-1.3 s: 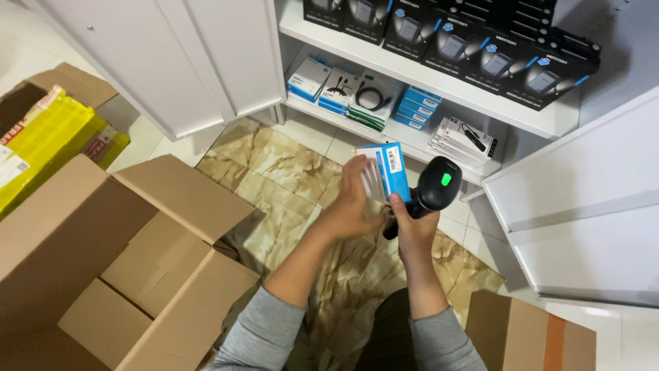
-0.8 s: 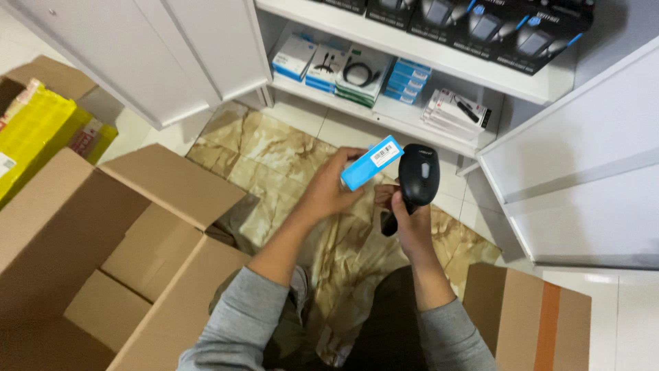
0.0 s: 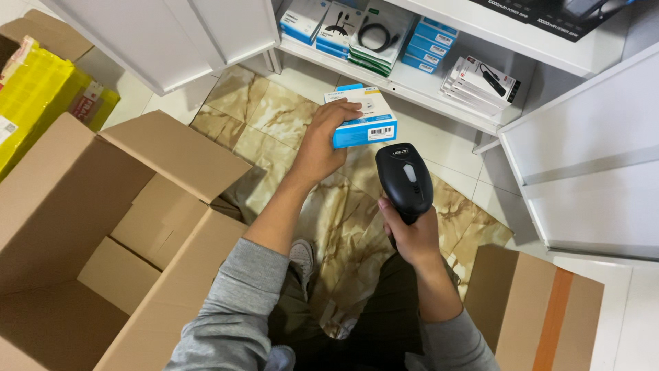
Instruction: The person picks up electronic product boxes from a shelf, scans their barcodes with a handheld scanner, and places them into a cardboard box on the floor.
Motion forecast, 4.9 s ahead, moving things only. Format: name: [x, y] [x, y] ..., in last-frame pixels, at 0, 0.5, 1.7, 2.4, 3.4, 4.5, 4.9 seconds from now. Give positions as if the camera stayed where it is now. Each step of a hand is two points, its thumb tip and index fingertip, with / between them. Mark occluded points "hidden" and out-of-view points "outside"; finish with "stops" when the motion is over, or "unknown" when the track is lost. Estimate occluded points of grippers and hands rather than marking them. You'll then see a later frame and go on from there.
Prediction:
blue and white product box: [362, 115] [358, 115] [299, 108] [325, 106] [421, 71] [424, 63] [428, 61]
black handheld barcode scanner: [405, 188] [397, 190] [348, 167] [340, 175] [347, 183] stops
left hand: [341, 135]/[362, 116] [334, 135]/[358, 117] [286, 121]/[293, 100] [314, 118]/[323, 100] [360, 175]/[366, 154] [347, 160]/[357, 156] [348, 159]/[357, 156]
right hand: [380, 200]/[384, 227] [374, 205]/[380, 229] [350, 182]/[354, 170] [344, 161]/[361, 157] [425, 87]/[439, 68] [424, 70]/[443, 66] [427, 69]/[446, 66]

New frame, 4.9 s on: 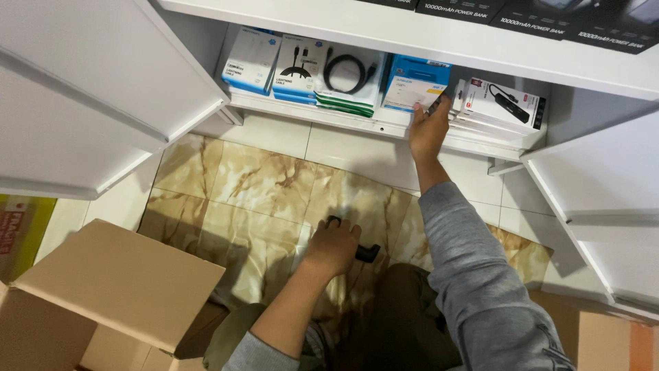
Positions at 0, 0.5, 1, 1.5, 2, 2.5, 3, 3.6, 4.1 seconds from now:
blue and white product box: [416, 88] [416, 87] [402, 86] [402, 86] [402, 86] [402, 86] [402, 86] [402, 86] hidden
large brown cardboard box with flaps: [105, 309] [105, 309] [105, 309] [105, 309] outside outside outside outside outside
left hand: [342, 247]/[352, 236] [342, 246]/[352, 234] [346, 258]/[345, 228] outside outside outside outside outside outside
right hand: [419, 102]/[442, 93] [413, 110]/[444, 101] [409, 212]/[409, 206] [347, 276]/[340, 269] outside outside outside [157, 340]/[157, 326] outside

